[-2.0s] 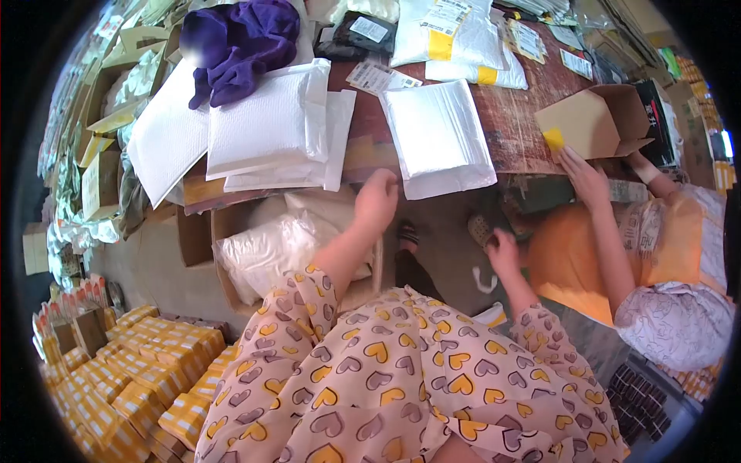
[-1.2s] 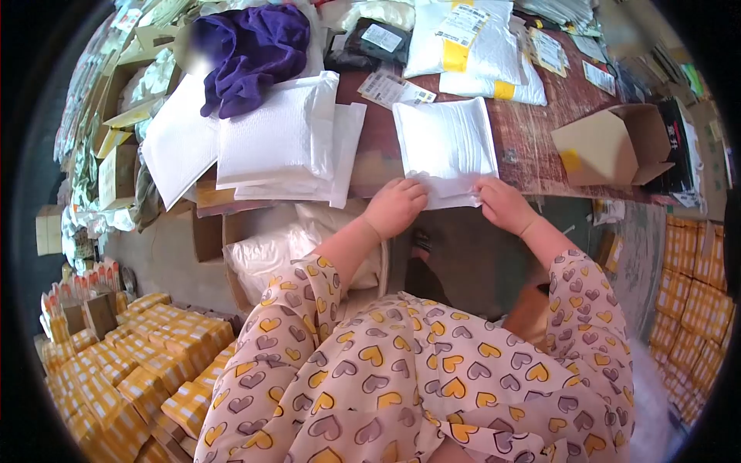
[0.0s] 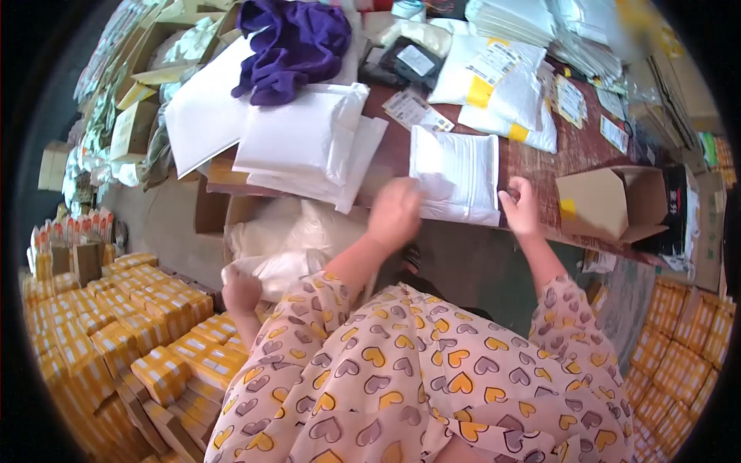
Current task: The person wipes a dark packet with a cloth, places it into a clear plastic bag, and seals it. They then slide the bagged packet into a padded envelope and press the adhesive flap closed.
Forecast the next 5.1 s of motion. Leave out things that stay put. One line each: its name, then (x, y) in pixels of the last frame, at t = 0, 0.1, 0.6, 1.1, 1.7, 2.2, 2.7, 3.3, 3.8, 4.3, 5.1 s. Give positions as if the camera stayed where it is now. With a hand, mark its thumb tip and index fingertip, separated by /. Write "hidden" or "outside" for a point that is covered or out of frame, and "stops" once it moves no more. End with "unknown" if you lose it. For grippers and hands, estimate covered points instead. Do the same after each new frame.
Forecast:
white padded envelope: (455, 175) (452, 170) (449, 174) (420, 159) (284, 129) (289, 117) (279, 120) stops
dark packet with white label: (413, 63) (413, 63) (413, 63) (413, 63) (413, 63) (413, 63) (407, 61) (440, 50) (383, 157) (275, 224) (231, 181)
left hand: (418, 210)/(427, 194) (431, 234)/(455, 210) (424, 246)/(442, 212) (325, 214)/(322, 187) (268, 172)/(249, 160) (323, 138)/(315, 109) (307, 194)/(297, 160) (383, 186)/(385, 153) (360, 151)/(342, 128) (277, 209)/(306, 219) (205, 190)/(219, 173)
right hand: (496, 197)/(509, 184) (477, 202)/(498, 174) (464, 181)/(459, 179) (454, 168)/(448, 154) (327, 82)/(326, 74) (397, 158)/(406, 139) (416, 88)/(425, 50) (448, 60)/(447, 57) (426, 150)/(410, 149) (318, 136)/(315, 125) (276, 63)/(289, 56)

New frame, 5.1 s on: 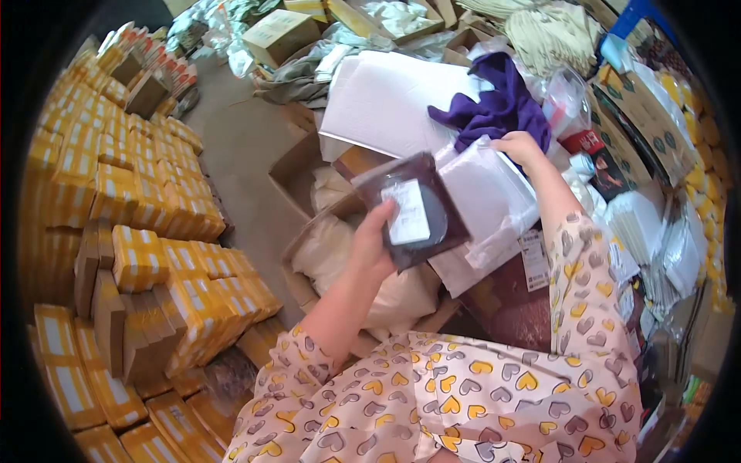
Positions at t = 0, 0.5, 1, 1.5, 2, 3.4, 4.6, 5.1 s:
dark packet with white label: (411, 212) (475, 159) (511, 171) (502, 183) (454, 126) (524, 272) (512, 307) (512, 307)
purple cloth: (500, 110) (498, 130) (521, 114) (484, 106) (480, 139) (490, 107) stops
left hand: (390, 201)/(407, 195) (485, 135)/(474, 119) (503, 153)/(504, 137) (497, 166)/(498, 151) (489, 138)/(474, 109) (532, 298)/(528, 277) (487, 315)/(509, 295) (490, 316)/(510, 293)
right hand: (494, 137)/(502, 137) (495, 121)/(499, 88) (546, 104)/(519, 96) (521, 100)/(512, 91) (521, 134)/(521, 109) (574, 233)/(563, 240) (586, 114)/(583, 113) (603, 113)/(602, 113)

